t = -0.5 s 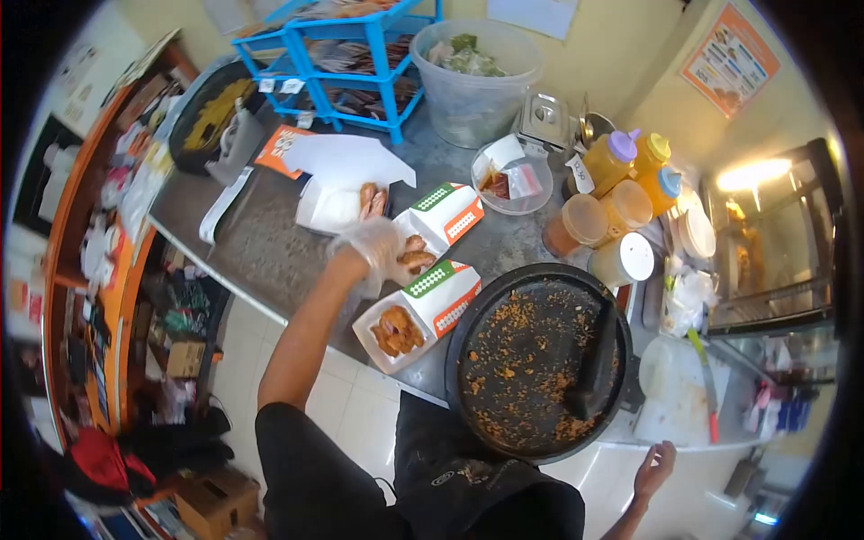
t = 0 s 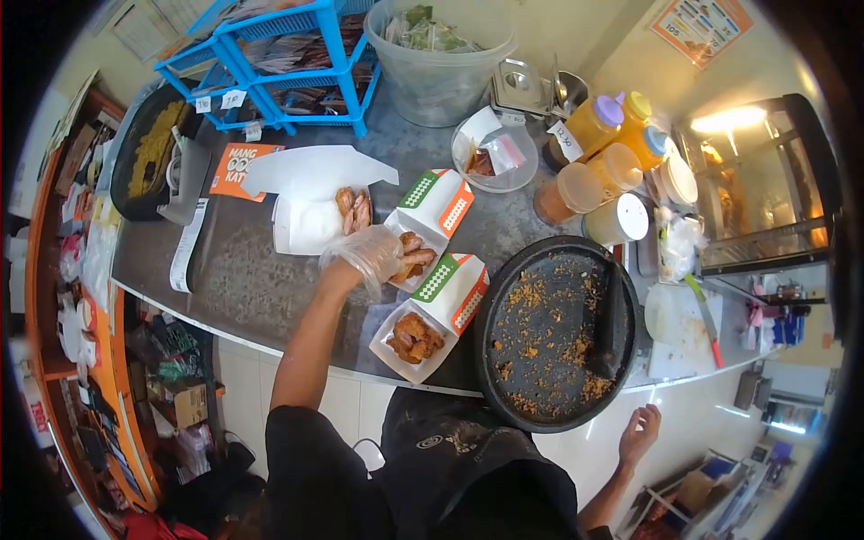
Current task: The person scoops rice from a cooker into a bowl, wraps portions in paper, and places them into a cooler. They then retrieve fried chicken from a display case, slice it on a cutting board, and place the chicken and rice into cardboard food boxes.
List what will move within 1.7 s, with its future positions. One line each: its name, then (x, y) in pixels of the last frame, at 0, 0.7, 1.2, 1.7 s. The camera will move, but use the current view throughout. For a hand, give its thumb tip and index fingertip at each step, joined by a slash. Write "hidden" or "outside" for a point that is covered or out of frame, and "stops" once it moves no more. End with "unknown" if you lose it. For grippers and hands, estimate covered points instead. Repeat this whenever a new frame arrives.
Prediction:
left hand: (415, 260)/(402, 251) (421, 259)/(420, 248) (416, 260)/(412, 249) (429, 260)/(421, 258)
right hand: (640, 411)/(641, 410) (621, 424)/(623, 423) (626, 423)/(627, 422) (620, 431)/(621, 430)

